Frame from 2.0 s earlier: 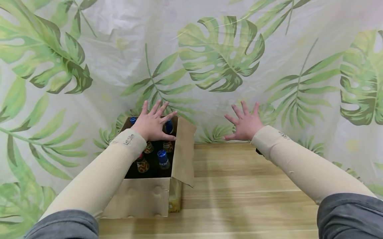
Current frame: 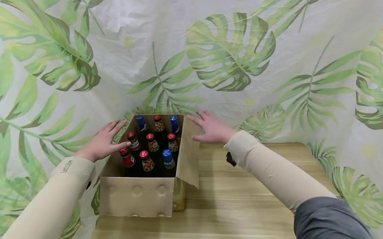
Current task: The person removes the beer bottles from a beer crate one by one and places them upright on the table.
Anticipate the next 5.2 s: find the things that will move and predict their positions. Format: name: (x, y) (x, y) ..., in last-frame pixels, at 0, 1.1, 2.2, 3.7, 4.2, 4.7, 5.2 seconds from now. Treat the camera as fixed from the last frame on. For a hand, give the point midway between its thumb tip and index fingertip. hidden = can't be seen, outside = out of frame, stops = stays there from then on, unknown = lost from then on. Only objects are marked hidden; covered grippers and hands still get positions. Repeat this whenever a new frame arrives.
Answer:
open cardboard box: (148, 167) (144, 167) (155, 176) stops
golden beer bottle with blue cap and white neck label: (169, 163) (169, 163) (169, 163) (169, 163) (169, 163) (169, 163) (181, 177)
left hand: (123, 131) (117, 145) (126, 150) stops
right hand: (184, 125) (175, 139) (188, 147) (186, 148) (177, 153) (172, 170) (172, 170)

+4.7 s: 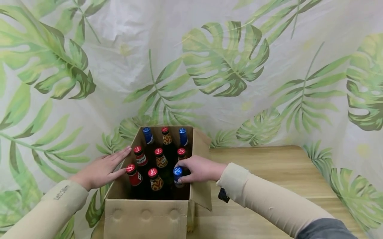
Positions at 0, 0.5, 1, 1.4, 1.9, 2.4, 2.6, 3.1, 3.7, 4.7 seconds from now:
golden beer bottle with blue cap and white neck label: (179, 183) (179, 182) (179, 184) (177, 180) (175, 171) (193, 131) (210, 122) (226, 151) (220, 161) (216, 162)
right hand: (170, 176) (170, 176) (170, 176) (168, 170) (166, 145) (203, 89) (217, 82) (223, 123) (218, 135) (211, 134)

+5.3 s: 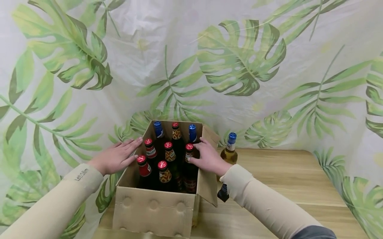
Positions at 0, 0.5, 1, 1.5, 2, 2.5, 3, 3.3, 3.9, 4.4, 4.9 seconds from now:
green beer bottle with red cap: (190, 168) (189, 168) (184, 170) (171, 170) (180, 145) (217, 134) (243, 162) (253, 164) (249, 161) (248, 161) (243, 159)
right hand: (184, 151) (182, 149) (181, 148) (177, 134) (199, 95) (235, 93) (254, 127) (259, 134) (254, 138) (251, 140) (247, 139)

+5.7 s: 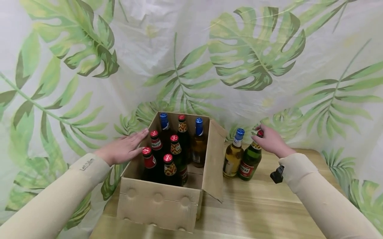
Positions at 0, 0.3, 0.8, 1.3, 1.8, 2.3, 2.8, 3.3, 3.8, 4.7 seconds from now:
golden beer bottle with blue foil neck: (199, 144) (199, 144) (199, 144) (198, 146) (199, 146) (198, 136) (199, 118) (233, 130) (262, 167) (280, 165)
right hand: (245, 131) (226, 118) (196, 121) (192, 125) (190, 122) (190, 113) (203, 83) (238, 83) (271, 133) (286, 140)

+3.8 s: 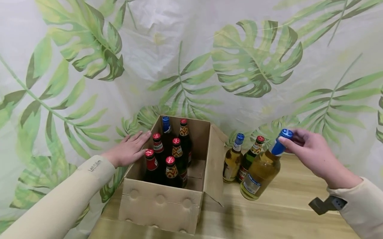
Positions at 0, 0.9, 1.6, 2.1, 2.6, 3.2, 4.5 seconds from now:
golden beer bottle with blue foil neck: (263, 169) (279, 168) (274, 166) stops
right hand: (271, 137) (284, 145) (276, 142) (271, 141) unknown

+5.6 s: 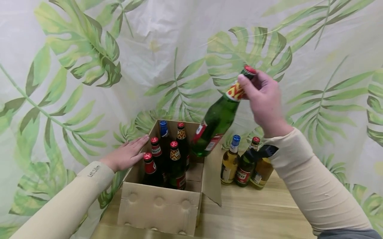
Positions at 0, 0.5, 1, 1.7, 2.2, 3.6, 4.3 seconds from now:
green beer bottle with red cap: (218, 117) (249, 149) (267, 177) (290, 182) (290, 175) (282, 166) (284, 159)
right hand: (229, 78) (250, 112) (268, 148) (295, 157) (296, 154) (282, 140) (202, 127)

